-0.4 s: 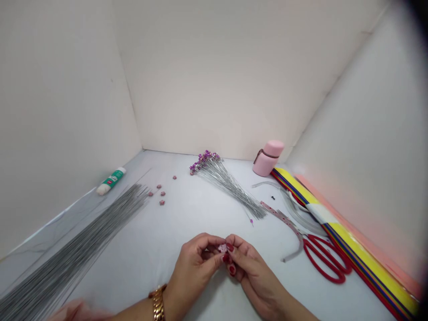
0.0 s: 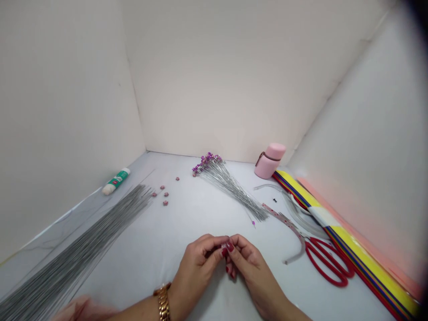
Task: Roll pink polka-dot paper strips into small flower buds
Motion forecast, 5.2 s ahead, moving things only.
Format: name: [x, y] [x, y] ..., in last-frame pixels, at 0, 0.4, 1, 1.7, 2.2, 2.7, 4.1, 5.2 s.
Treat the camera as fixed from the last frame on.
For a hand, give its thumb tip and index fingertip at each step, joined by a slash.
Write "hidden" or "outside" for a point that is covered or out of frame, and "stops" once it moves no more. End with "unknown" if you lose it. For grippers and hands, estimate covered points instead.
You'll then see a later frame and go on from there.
left hand: [226, 247]/[233, 245] [227, 246]/[229, 255] [230, 252]/[232, 250] [224, 248]/[227, 242] [227, 248]/[228, 244] [225, 255]/[231, 250] [227, 247]/[232, 245] [226, 254]/[230, 254]
right hand: [229, 243]/[228, 253] [230, 242]/[227, 255] [233, 240]/[232, 253] [235, 250]/[227, 243] [234, 249]/[227, 247] [235, 252]/[225, 247] [234, 245]/[225, 242] [233, 251]/[222, 247]

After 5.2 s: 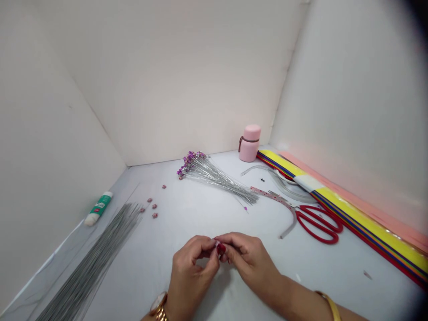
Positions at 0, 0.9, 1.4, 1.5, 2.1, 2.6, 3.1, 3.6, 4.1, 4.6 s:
left hand: [218, 251]/[222, 250] [216, 247]/[220, 239] [215, 252]/[222, 252] [215, 250]/[222, 250] [217, 246]/[220, 241] [217, 250]/[222, 247] [216, 252]/[223, 251] [216, 250]/[221, 248] [218, 248]/[223, 241] [215, 253]/[221, 243]

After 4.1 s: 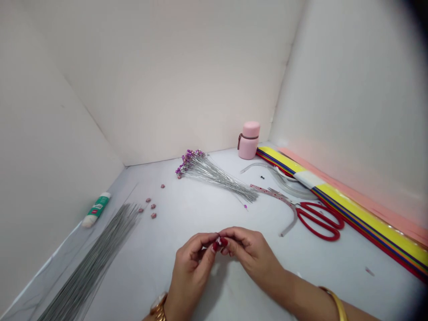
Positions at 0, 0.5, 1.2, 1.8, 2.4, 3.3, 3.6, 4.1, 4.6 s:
left hand: [217, 248]/[223, 241] [215, 253]/[220, 243] [213, 247]/[219, 240] [214, 249]/[219, 241] [213, 252]/[216, 256] [214, 250]/[220, 248] [216, 249]/[220, 250] [215, 249]/[219, 241] [212, 253]/[215, 257]
right hand: [224, 239]/[214, 239] [224, 244]/[214, 242] [227, 244]/[215, 238] [226, 240]/[217, 239] [225, 247]/[214, 249] [227, 245]/[215, 243] [227, 246]/[215, 244] [227, 242]/[217, 239] [225, 251]/[214, 251]

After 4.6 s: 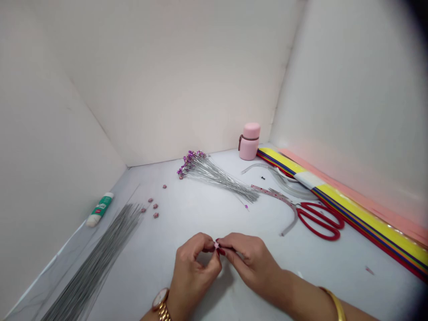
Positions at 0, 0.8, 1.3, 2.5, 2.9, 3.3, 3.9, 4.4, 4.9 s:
small pink polka-dot paper bud: [217, 245] [220, 244] hidden [151, 202] stops
bunch of pink polka-dot paper strips: [286, 200] [286, 200] [286, 200] [297, 203] [229, 262] [232, 264] [292, 218] [301, 211] [285, 197]
single pink polka-dot paper strip: hidden hidden hidden hidden hidden hidden [207, 244] [201, 245] [217, 256]
left hand: [214, 252]/[216, 256] [220, 242]/[222, 242] [174, 219]/[173, 207] [198, 234]/[202, 228] [219, 244]/[220, 252] [215, 241]/[219, 257] [211, 239]/[205, 256] [203, 234]/[203, 246] [220, 241]/[223, 254]
right hand: [226, 250]/[215, 250] [221, 233]/[223, 247] [216, 243]/[221, 256] [282, 191]/[278, 193] [222, 245]/[226, 251] [220, 247]/[224, 256] [279, 189]/[275, 187] [286, 188]/[294, 174] [233, 231]/[221, 226]

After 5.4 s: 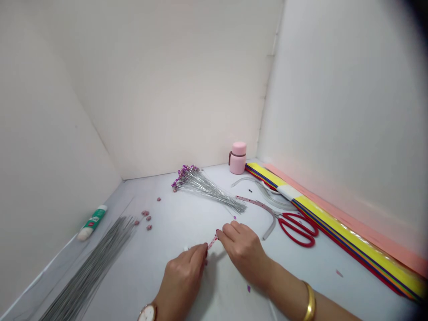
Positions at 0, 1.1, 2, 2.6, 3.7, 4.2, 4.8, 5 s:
single pink polka-dot paper strip: [210, 245] [206, 247] [202, 251] [212, 260] [220, 229] [216, 231] stops
left hand: [204, 261]/[211, 249] [208, 248]/[210, 255] [199, 239]/[202, 252] [210, 251]/[214, 263] [211, 257]/[213, 275] [211, 257]/[218, 270] [208, 255]/[214, 265] [207, 252]/[216, 261]
right hand: [223, 234]/[220, 242] [212, 245]/[214, 251] [208, 252]/[212, 271] [207, 251]/[213, 248] [217, 231]/[217, 244] [212, 236]/[217, 251] [213, 234]/[215, 250] [212, 237]/[215, 254]

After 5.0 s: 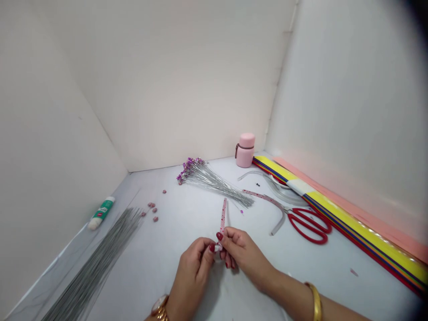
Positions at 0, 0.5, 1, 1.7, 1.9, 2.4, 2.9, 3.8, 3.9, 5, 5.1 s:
single pink polka-dot paper strip: [223, 225] [224, 225] [223, 225] [226, 212] [227, 213] [224, 218] [221, 221] [215, 229] [214, 230] [215, 245] [215, 246]
left hand: [214, 247]/[223, 256] [213, 249]/[221, 256] [215, 250]/[223, 255] [222, 248]/[222, 258] [219, 246]/[225, 260] [220, 249]/[226, 262] [223, 249]/[224, 265] [213, 246]/[213, 257] [212, 247]/[212, 257] [212, 241]/[219, 242] [215, 242]/[220, 241]
right hand: [219, 233]/[221, 248] [219, 234]/[222, 251] [219, 233]/[223, 252] [221, 240]/[229, 256] [221, 239]/[230, 255] [220, 230]/[225, 250] [219, 236]/[228, 254] [219, 247]/[213, 259] [218, 249]/[213, 259] [217, 246]/[218, 257] [218, 245]/[219, 257]

